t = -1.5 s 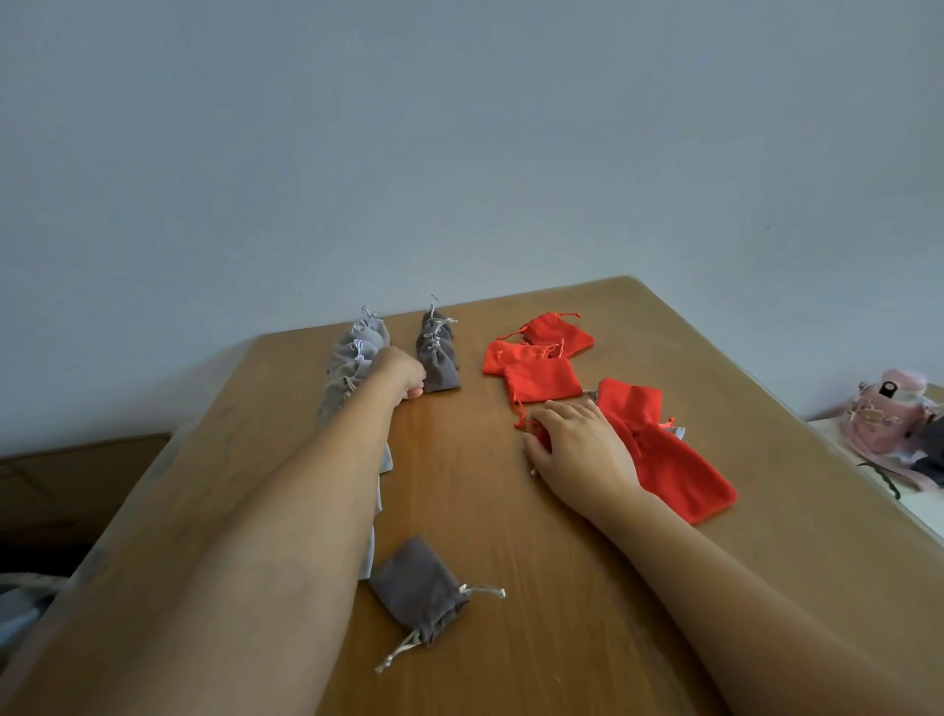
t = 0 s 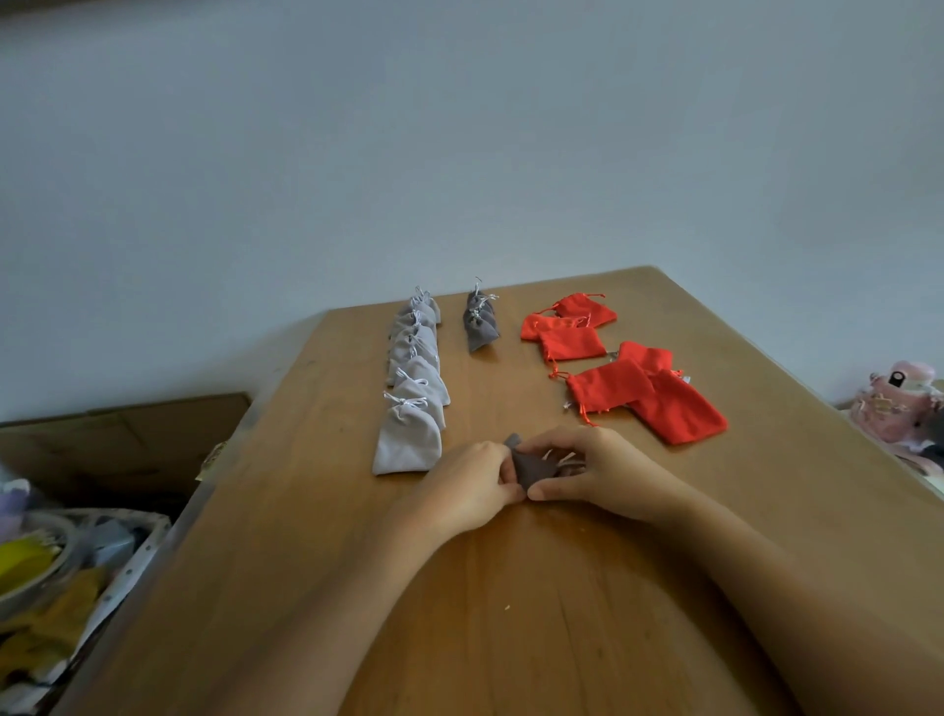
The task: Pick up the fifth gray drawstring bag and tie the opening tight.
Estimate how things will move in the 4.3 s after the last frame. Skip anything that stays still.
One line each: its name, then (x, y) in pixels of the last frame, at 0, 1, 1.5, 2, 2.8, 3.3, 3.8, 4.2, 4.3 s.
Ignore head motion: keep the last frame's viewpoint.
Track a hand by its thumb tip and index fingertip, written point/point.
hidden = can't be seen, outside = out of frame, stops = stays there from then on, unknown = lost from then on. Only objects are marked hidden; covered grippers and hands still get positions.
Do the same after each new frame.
dark gray drawstring bag: (533, 468) (513, 435) (458, 430) (470, 421) (481, 451) (464, 460) (450, 486) (494, 514) (486, 536)
left hand: (526, 486)/(513, 485) (470, 422)/(462, 438) (402, 389)/(412, 403) (413, 370)/(404, 387) (469, 408)/(481, 379) (456, 378)/(479, 389) (463, 383)/(483, 401) (485, 430)/(500, 455) (496, 450)/(508, 478)
right hand: (528, 490)/(516, 449) (563, 429)/(570, 441) (656, 351)/(666, 388) (528, 425)/(515, 420) (484, 455)/(462, 451) (465, 483)/(479, 487) (481, 450)/(479, 483) (495, 445)/(497, 450) (488, 452)/(494, 454)

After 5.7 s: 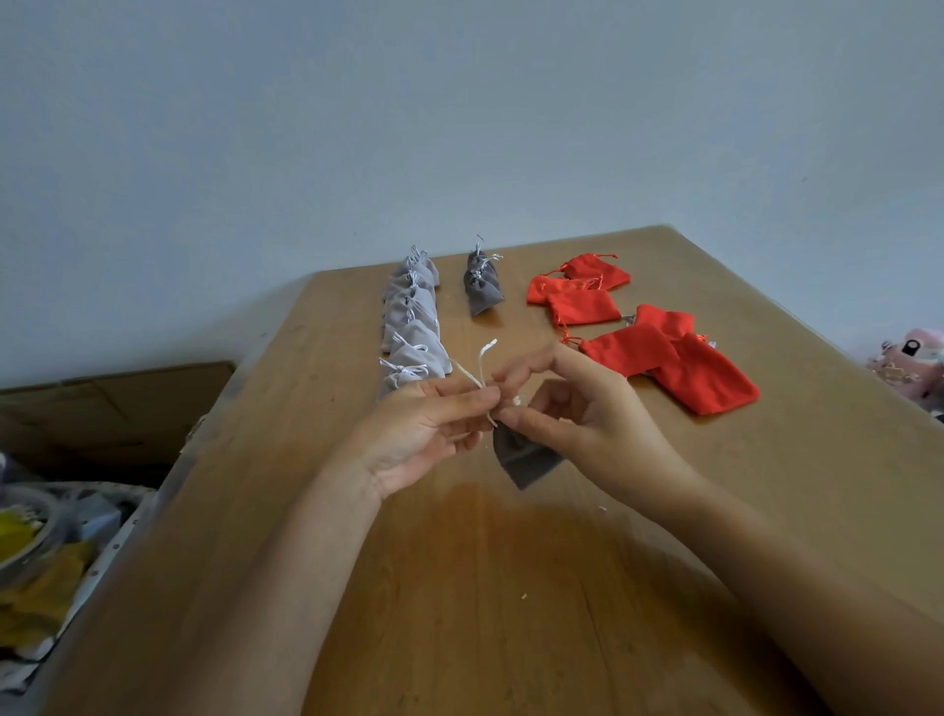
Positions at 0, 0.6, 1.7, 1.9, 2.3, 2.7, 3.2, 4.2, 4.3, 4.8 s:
dark gray drawstring bag: (525, 456) (520, 470) (523, 452) (529, 454) (519, 455) (535, 435) (554, 427) (474, 484) (466, 490) (508, 503)
left hand: (500, 401)/(512, 402) (507, 417)/(513, 404) (506, 377)/(505, 379) (524, 388)/(522, 386) (530, 386)/(533, 378) (521, 376)/(538, 372) (500, 356)/(509, 371) (509, 401)/(507, 426) (510, 410)/(499, 440) (516, 422)/(526, 445)
right hand: (499, 416)/(503, 386) (503, 438)/(510, 427) (531, 402)/(512, 405) (534, 400)/(521, 412) (543, 393)/(545, 392) (542, 375)/(556, 374) (569, 368)/(557, 367) (513, 414)/(509, 409) (508, 422)/(504, 420) (514, 419)/(512, 418)

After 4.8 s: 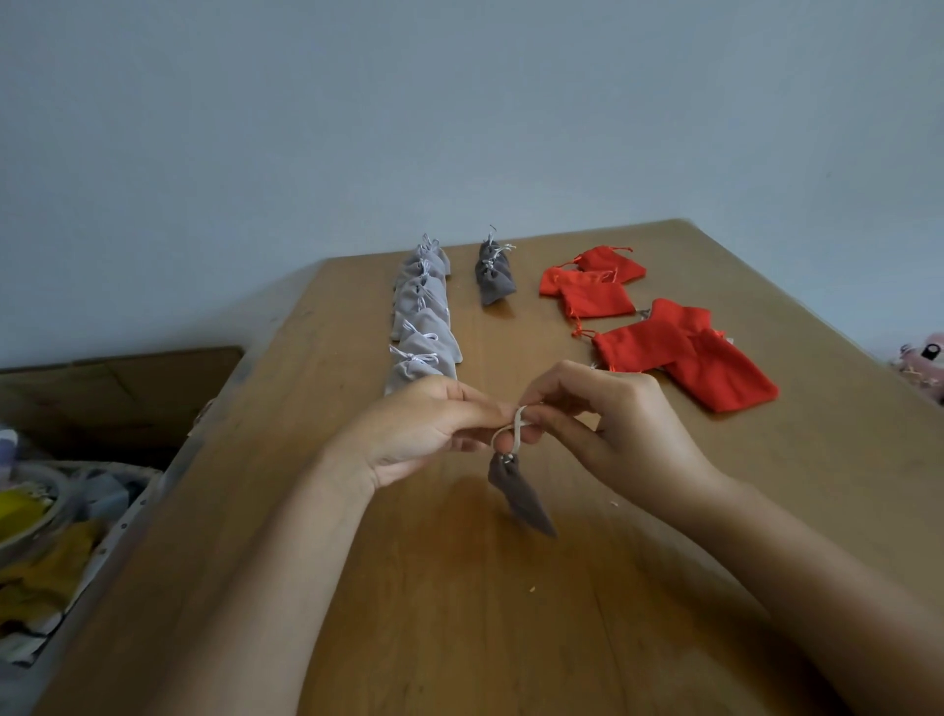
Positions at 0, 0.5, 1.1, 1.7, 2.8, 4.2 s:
dark gray drawstring bag: (519, 495) (537, 476) (540, 464) (540, 448) (550, 422) (546, 434)
left hand: (530, 413)/(540, 437) (536, 427)/(534, 419) (542, 402)/(536, 398) (531, 386)/(524, 388) (538, 398)/(532, 354) (541, 386)/(534, 384)
right hand: (527, 409)/(525, 408) (534, 398)/(531, 395) (522, 421)/(538, 408) (523, 407)/(538, 393) (550, 378)/(543, 380) (553, 380)/(536, 396)

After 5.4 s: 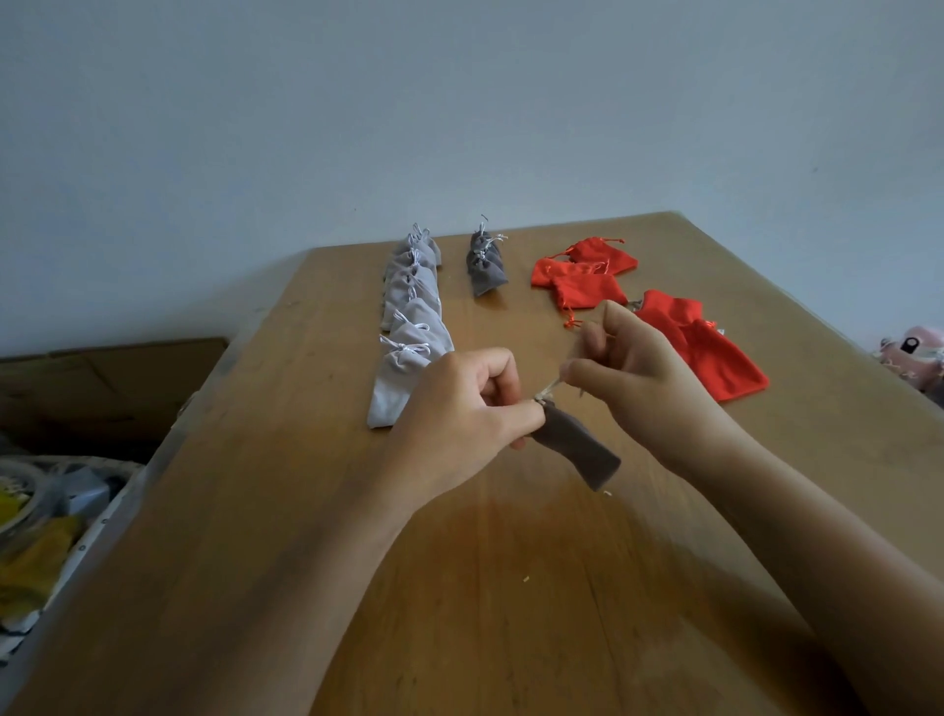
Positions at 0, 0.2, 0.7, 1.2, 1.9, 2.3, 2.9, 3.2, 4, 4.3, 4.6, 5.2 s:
dark gray drawstring bag: (575, 444) (559, 447) (535, 443) (518, 404) (485, 397) (473, 416) (470, 439) (478, 423) (508, 401) (512, 397) (512, 402) (458, 457)
left hand: (536, 410)/(519, 415) (536, 403)/(512, 407) (535, 392)/(532, 395) (542, 370)/(569, 355) (518, 350)/(531, 359) (541, 372)/(533, 385) (547, 395)/(537, 415) (536, 362)/(537, 388) (537, 343)/(568, 349) (540, 348)/(555, 342) (543, 350)/(558, 338) (537, 430)/(555, 438)
right hand: (564, 369)/(588, 354) (573, 373)/(568, 365) (536, 401)/(529, 395) (549, 361)/(548, 361) (539, 370)/(530, 362) (555, 353)/(547, 354) (545, 383)/(537, 388) (558, 356)/(532, 340) (541, 372)/(524, 351) (551, 357)/(528, 342) (550, 358)/(532, 330) (539, 419)/(531, 406)

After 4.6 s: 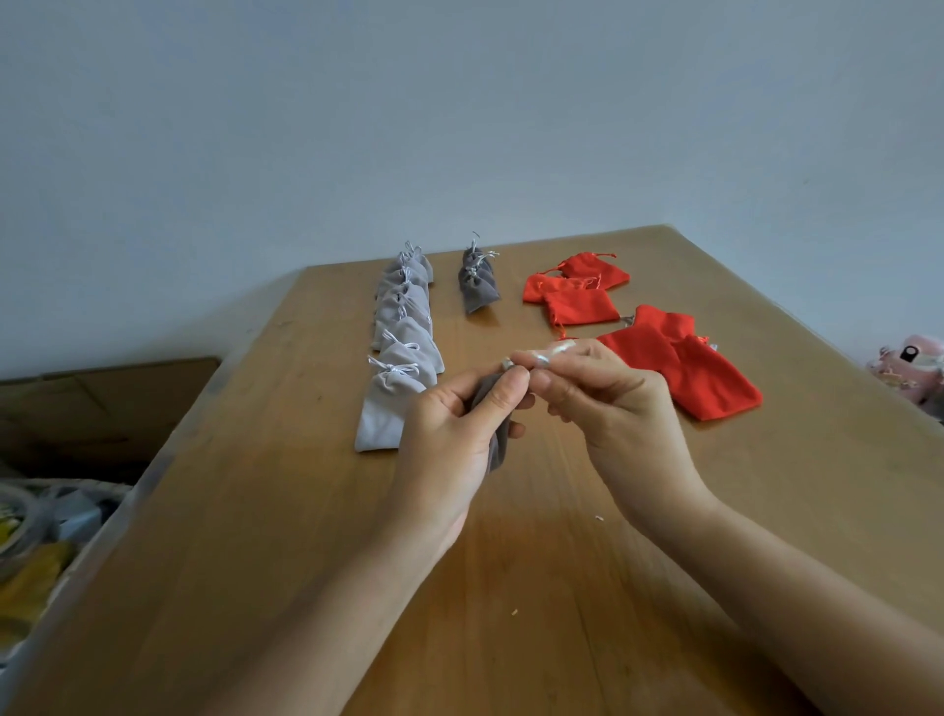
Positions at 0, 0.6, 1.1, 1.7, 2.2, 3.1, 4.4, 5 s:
dark gray drawstring bag: (496, 428) (436, 490) (414, 511) (415, 508) (439, 479) (462, 460) (462, 463) (470, 467)
left hand: (525, 375)/(540, 362) (519, 459)/(537, 467) (502, 506)/(499, 515) (508, 493)/(508, 492) (513, 465)/(519, 467) (520, 447)/(515, 436) (520, 447)/(528, 440) (520, 441)/(525, 453)
right hand: (533, 382)/(515, 354) (522, 447)/(514, 433) (503, 491)/(492, 478) (500, 467)/(493, 463) (508, 434)/(508, 437) (516, 425)/(520, 404) (516, 424)/(505, 426) (529, 427)/(529, 441)

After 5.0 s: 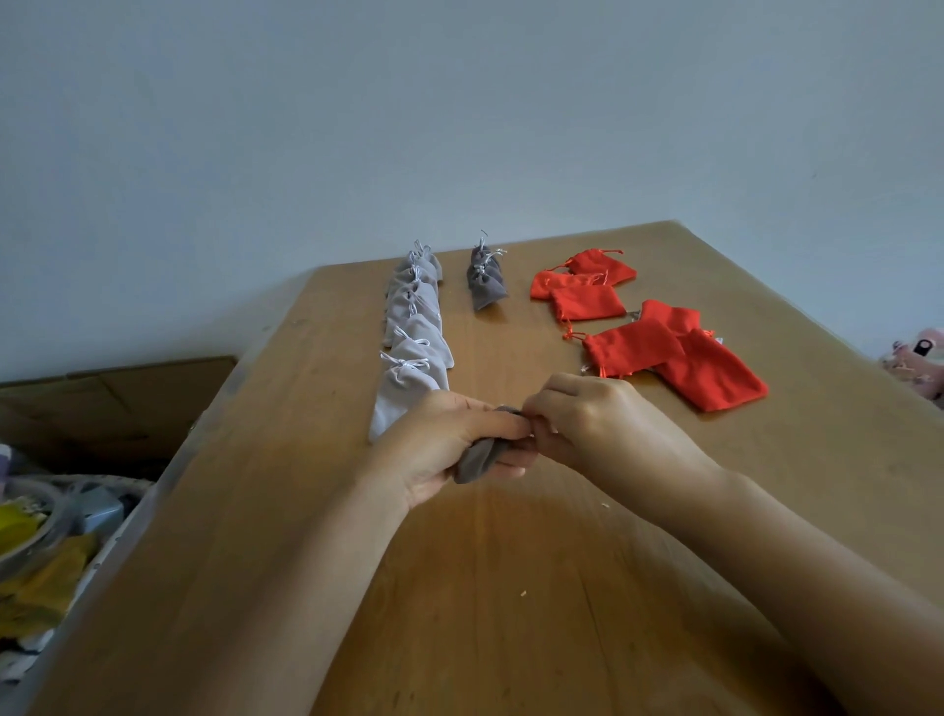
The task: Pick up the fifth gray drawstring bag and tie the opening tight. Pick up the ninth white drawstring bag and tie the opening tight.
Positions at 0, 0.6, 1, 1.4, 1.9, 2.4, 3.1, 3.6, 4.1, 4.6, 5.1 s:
dark gray drawstring bag: (481, 453) (507, 409) (506, 378) (494, 291) (489, 298) (493, 299) stops
white drawstring bag: hidden hidden hidden hidden hidden hidden (733, 287) (655, 276) (552, 321) (509, 369) (544, 393)
red drawstring bag: (631, 348) (631, 348) (631, 348) (631, 348) (631, 348) (650, 341) (695, 395) stops
red drawstring bag: (671, 316) (671, 316) (671, 316) (671, 316) (671, 316) (653, 297) (622, 345) (612, 378) (612, 378) hidden hidden
left hand: (529, 430)/(533, 441) (547, 384)/(530, 429) (507, 352)/(515, 358) (485, 279)/(479, 277) (475, 293)/(453, 294) (545, 259)/(540, 249) (629, 367)/(620, 355) (609, 273)/(643, 321) (510, 299)/(507, 284) (484, 359)/(471, 369) (483, 360)/(519, 364)
right hand: (537, 416)/(538, 430) (544, 385)/(551, 407) (587, 333)/(582, 326) (633, 342)/(645, 316) (631, 341)/(641, 315) (673, 333)/(677, 297) (777, 271)/(769, 241) (683, 281)/(704, 244) (614, 294)/(583, 306) (534, 322)/(520, 360) (574, 332)/(544, 326)

